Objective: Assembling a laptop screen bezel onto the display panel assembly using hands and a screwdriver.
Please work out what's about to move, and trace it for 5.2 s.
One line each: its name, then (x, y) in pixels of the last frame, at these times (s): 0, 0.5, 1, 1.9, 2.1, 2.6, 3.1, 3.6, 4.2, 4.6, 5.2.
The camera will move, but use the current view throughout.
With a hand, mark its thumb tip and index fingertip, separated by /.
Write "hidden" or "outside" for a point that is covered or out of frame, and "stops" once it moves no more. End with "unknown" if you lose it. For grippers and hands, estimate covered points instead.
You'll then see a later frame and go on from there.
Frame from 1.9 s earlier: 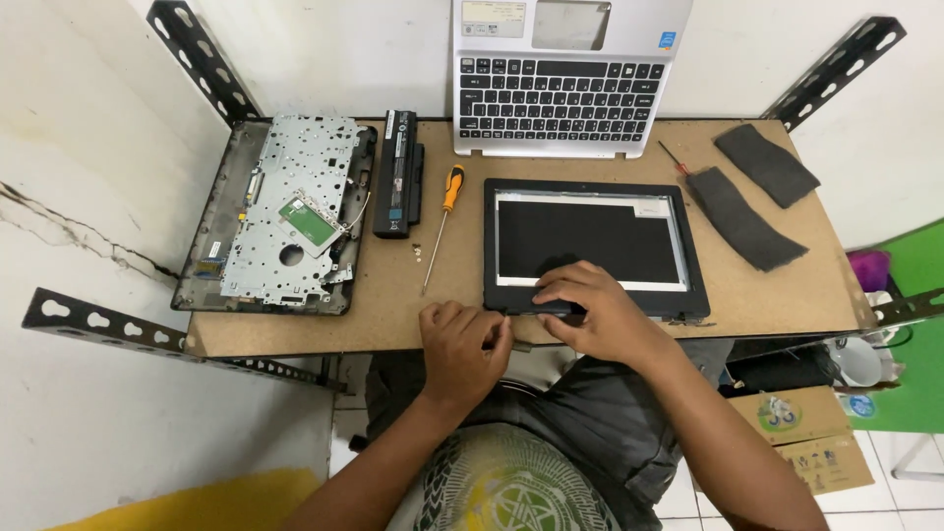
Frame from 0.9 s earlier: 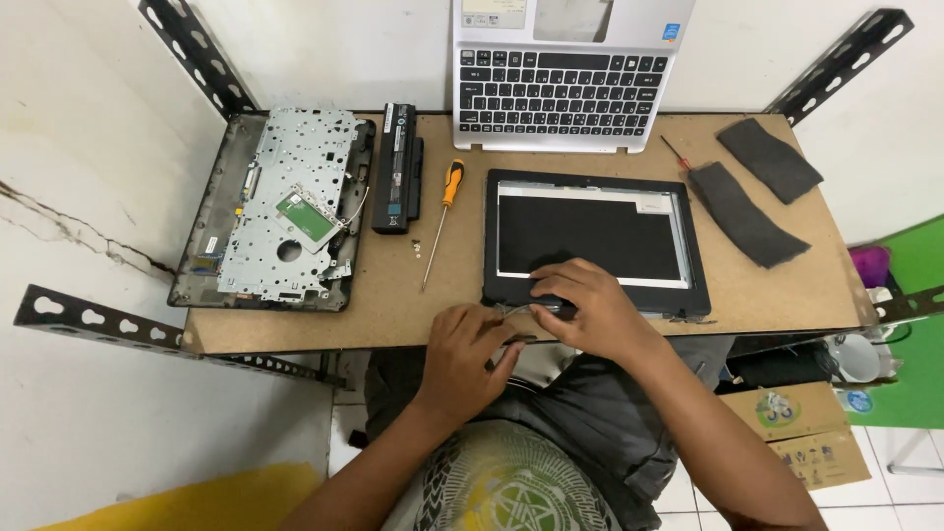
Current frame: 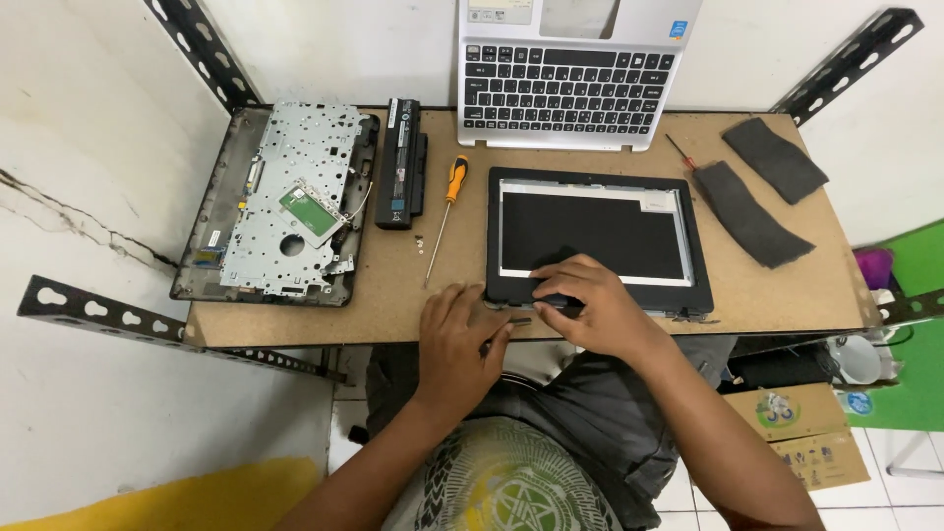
left hand: (508, 324)/(507, 317) (503, 324)/(501, 320) (495, 334)/(485, 323) (509, 321)/(504, 314) (504, 323)/(506, 317) (507, 322)/(514, 317) (511, 326)/(520, 323) (514, 327)/(522, 326) (509, 287)/(523, 274) (512, 290)/(518, 267) (511, 287)/(518, 268)
right hand: (538, 301)/(532, 298) (535, 302)/(533, 300) (535, 302)/(537, 299) (525, 301)/(530, 294) (524, 302)/(530, 293) (529, 298)/(531, 293) (542, 308)/(523, 296) (537, 307)/(520, 295) (547, 298)/(546, 283) (553, 317)/(554, 312) (569, 295)/(563, 302)

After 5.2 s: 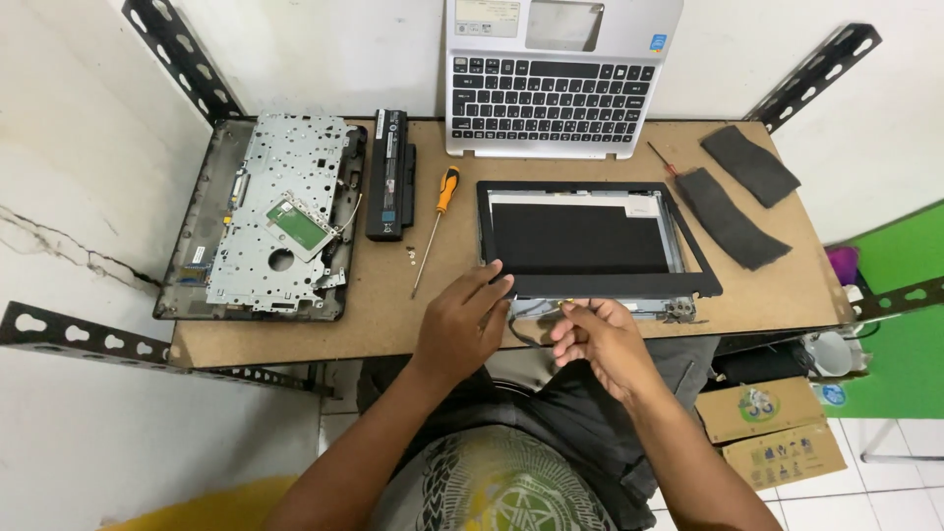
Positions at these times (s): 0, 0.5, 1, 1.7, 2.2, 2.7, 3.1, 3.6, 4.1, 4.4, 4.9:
black laptop screen bezel: (593, 239) (608, 222) (594, 242) (596, 245) (602, 237) (599, 242) (598, 241) (601, 237) (593, 248) stops
left hand: (507, 296)/(514, 278) (507, 293)/(506, 275) (499, 305)/(504, 288) (499, 309)/(508, 299) (498, 310)/(506, 302) (500, 307)/(509, 304) (503, 305)/(507, 306) (500, 307)/(507, 305) (501, 314)/(511, 300) (504, 314)/(513, 296) (499, 311)/(515, 303)
right hand: (564, 303)/(558, 309) (568, 305)/(563, 313) (581, 308)/(579, 310) (582, 311)/(579, 312) (593, 313)/(583, 302) (596, 305)/(588, 311) (594, 301)/(592, 310) (598, 299)/(598, 310) (599, 322)/(584, 304) (585, 331)/(580, 308) (538, 337)/(532, 321)

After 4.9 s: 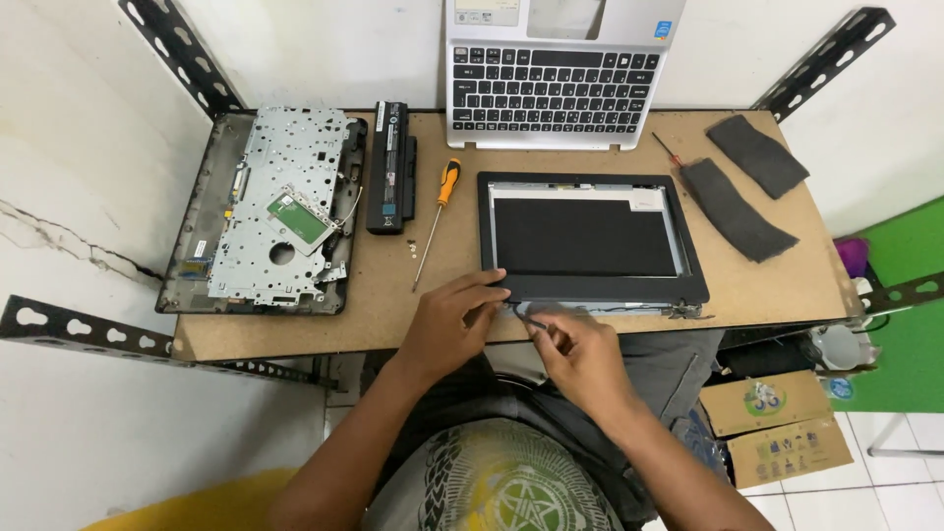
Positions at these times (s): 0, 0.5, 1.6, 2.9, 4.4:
black display cable: (529, 320) (523, 334) (518, 336) (529, 325) (545, 320)
left hand: (498, 304)/(514, 296) (499, 303)/(513, 301) (502, 312)/(509, 301) (507, 314)/(514, 308) (511, 324)/(516, 312)
right hand: (538, 331)/(532, 314) (522, 336)/(511, 324) (521, 343)/(506, 323) (532, 326)/(526, 316) (540, 317)/(539, 318)

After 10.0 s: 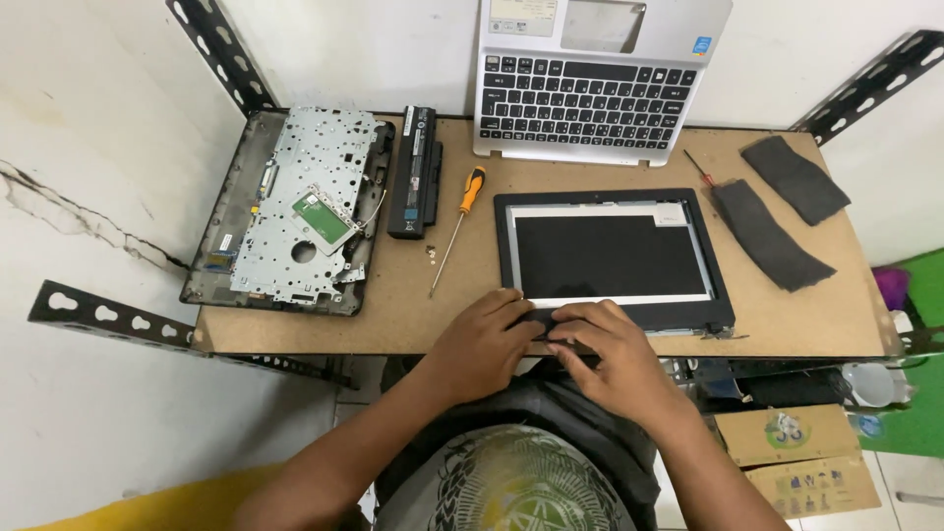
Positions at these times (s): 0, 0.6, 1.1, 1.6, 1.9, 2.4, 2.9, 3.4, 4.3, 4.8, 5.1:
left hand: (530, 338)/(540, 325) (531, 339)/(538, 328) (528, 342)/(539, 315) (532, 347)/(538, 331) (528, 348)/(541, 331) (511, 327)/(527, 318) stops
right hand: (555, 343)/(547, 337) (565, 337)/(554, 325) (561, 342)/(550, 328) (560, 344)/(551, 331) (652, 241)/(657, 230) (688, 212)/(691, 206) (685, 211)/(691, 206) (684, 212)/(691, 203) (689, 216)/(689, 197) (690, 224)/(698, 199) (704, 270)/(714, 241)

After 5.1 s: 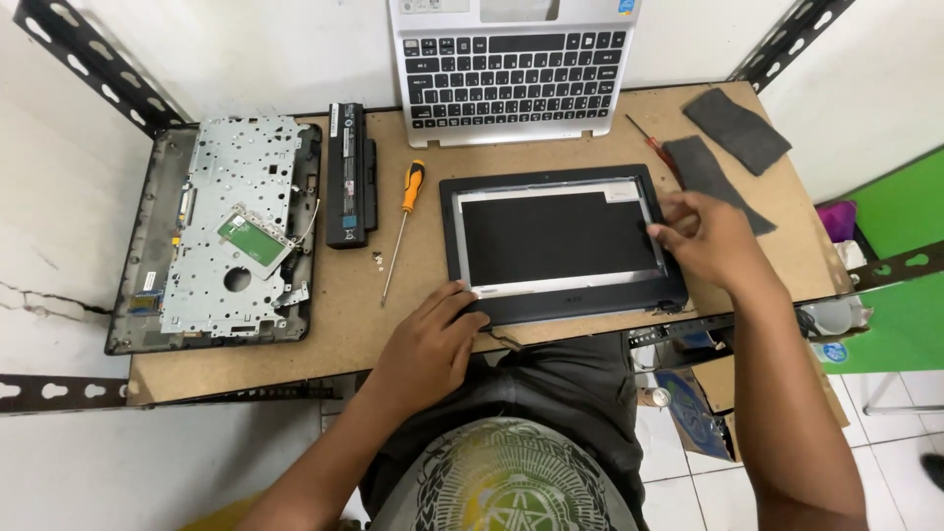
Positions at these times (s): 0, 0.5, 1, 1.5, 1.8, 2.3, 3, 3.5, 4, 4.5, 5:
black laptop screen bezel: (559, 243) (544, 238) (544, 237) (542, 237) (544, 236) (547, 236) (546, 238) (543, 235) stops
left hand: (470, 331)/(486, 321) (460, 327)/(476, 316) (462, 326)/(474, 317) (461, 327)/(474, 316) (461, 328)/(476, 317) (478, 326)/(490, 313) (598, 322)/(607, 297) (624, 304)/(647, 286) (630, 304)/(654, 286) (639, 306)/(655, 285) (640, 307)/(652, 287)
right hand: (656, 236)/(662, 205) (643, 239)/(645, 204) (644, 233)/(646, 207) (643, 237)/(643, 208) (646, 239)/(645, 208) (672, 277)/(668, 247) (673, 275)/(670, 256) (668, 288)/(667, 263) (677, 286)/(677, 309) (673, 292)/(669, 324) (671, 289)/(662, 322)

